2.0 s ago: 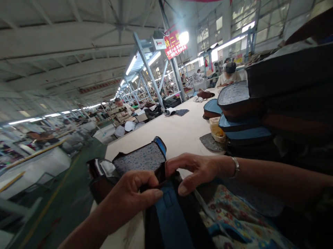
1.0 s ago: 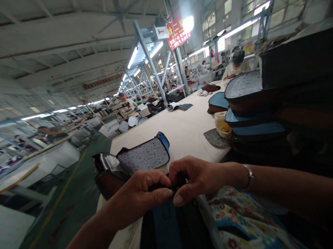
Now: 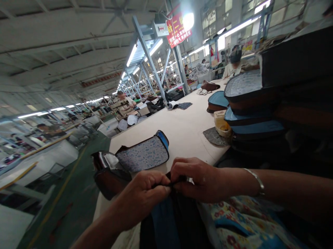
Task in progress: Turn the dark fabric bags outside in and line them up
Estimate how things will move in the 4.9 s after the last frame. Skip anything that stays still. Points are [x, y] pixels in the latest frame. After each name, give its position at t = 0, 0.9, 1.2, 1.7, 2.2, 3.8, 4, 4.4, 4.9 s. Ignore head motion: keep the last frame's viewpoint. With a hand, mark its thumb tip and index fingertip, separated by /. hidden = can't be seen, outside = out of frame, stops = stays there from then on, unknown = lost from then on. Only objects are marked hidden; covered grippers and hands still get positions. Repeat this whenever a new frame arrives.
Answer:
dark fabric bag with light blue stripe: [173, 220] [173, 214] [173, 215] [172, 220] [170, 227] [174, 202] [166, 203] [175, 197] [172, 194]
left hand: [169, 189]/[166, 198] [168, 187]/[165, 199] [170, 186]/[166, 199] [163, 190]/[162, 201] [171, 196]/[163, 211] [160, 188]/[149, 201] [153, 173]/[155, 190] [175, 170]/[175, 170] [142, 158]/[142, 166]
right hand: [180, 189]/[177, 187] [173, 178]/[175, 181] [171, 194]/[171, 187] [180, 193]/[179, 197] [183, 189]/[176, 192] [189, 179]/[188, 184] [191, 188]/[195, 188] [173, 190]/[174, 194] [201, 177]/[194, 171]

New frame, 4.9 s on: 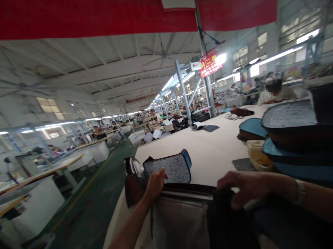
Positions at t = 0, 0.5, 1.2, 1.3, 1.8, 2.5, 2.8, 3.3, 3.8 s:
dark fabric bag with light blue stripe: [198, 218] [211, 238] [214, 241] [215, 241] [217, 245] outside outside outside outside
left hand: [170, 170]/[169, 178] [217, 216]/[213, 213] [216, 219]/[214, 222] [216, 219]/[214, 223] [215, 209]/[214, 225] [224, 218]/[222, 244] [235, 241]/outside [227, 227]/[228, 240] [188, 222]/[191, 220]
right hand: [235, 207]/[225, 200] [226, 223]/[224, 217] [228, 224]/[226, 222] [228, 222]/[226, 221] [230, 218]/[227, 216] [241, 246]/[238, 248] [251, 239]/[241, 238] [243, 236]/[246, 234] outside/[222, 218]

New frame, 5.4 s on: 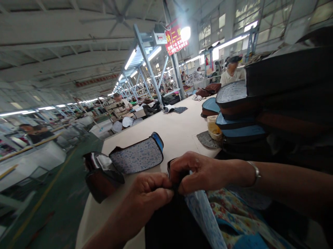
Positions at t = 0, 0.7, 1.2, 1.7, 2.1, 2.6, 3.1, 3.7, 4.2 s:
dark fabric bag with light blue stripe: [180, 218] [181, 217] [183, 216] [185, 215] [184, 215] [185, 210] [185, 213] [184, 223] [188, 218]
left hand: [172, 196]/[170, 202] [172, 197]/[170, 202] [176, 194]/[171, 201] [182, 190]/[170, 202] [176, 194]/[173, 200] [176, 184]/[173, 197] [174, 186]/[168, 199] [182, 194]/[167, 210] [181, 195]/[164, 211]
right hand: [181, 195]/[179, 191] [183, 197]/[181, 190] [184, 197]/[184, 187] [187, 198]/[185, 189] [186, 195]/[183, 187] [183, 186]/[183, 184] [183, 190]/[181, 185] [193, 204]/[190, 205] [185, 201]/[197, 196]

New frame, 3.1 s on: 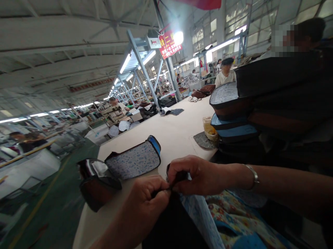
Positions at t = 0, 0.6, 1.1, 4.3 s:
dark fabric bag with light blue stripe: [180, 218] [179, 228] [183, 223] hidden
left hand: [169, 191]/[163, 204] [177, 198]/[163, 216] [176, 199]/[160, 218] unknown
right hand: [177, 194]/[175, 189] [187, 208]/[184, 210] [179, 205]/[192, 200] unknown

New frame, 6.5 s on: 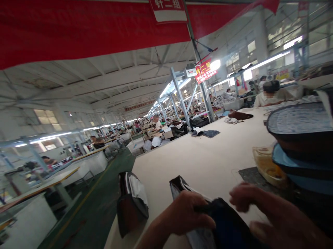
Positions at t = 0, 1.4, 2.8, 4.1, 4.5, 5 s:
dark fabric bag with royal blue stripe: [213, 218] outside outside outside outside outside
left hand: [220, 228]/[205, 222] outside outside outside outside outside
right hand: [246, 220]/[228, 192] outside outside outside outside unknown

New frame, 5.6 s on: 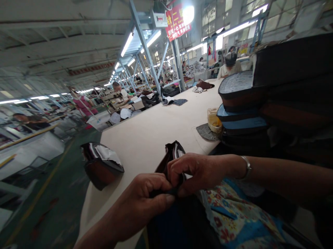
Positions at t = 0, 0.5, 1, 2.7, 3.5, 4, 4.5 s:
dark fabric bag with royal blue stripe: [174, 205] [176, 206] [176, 204] [167, 196] [179, 211] [182, 205] [154, 200]
left hand: [174, 199]/[168, 208] [172, 194]/[164, 206] [169, 194]/[167, 209] [179, 213]/[174, 226] [168, 197]/[163, 213] [170, 190]/[160, 203] [138, 165]/[134, 177]
right hand: [181, 200]/[181, 191] [180, 197]/[180, 191] [184, 189]/[181, 193] [191, 210]/[184, 214] [179, 201]/[190, 199] [177, 198]/[190, 190] [192, 172]/[186, 163]

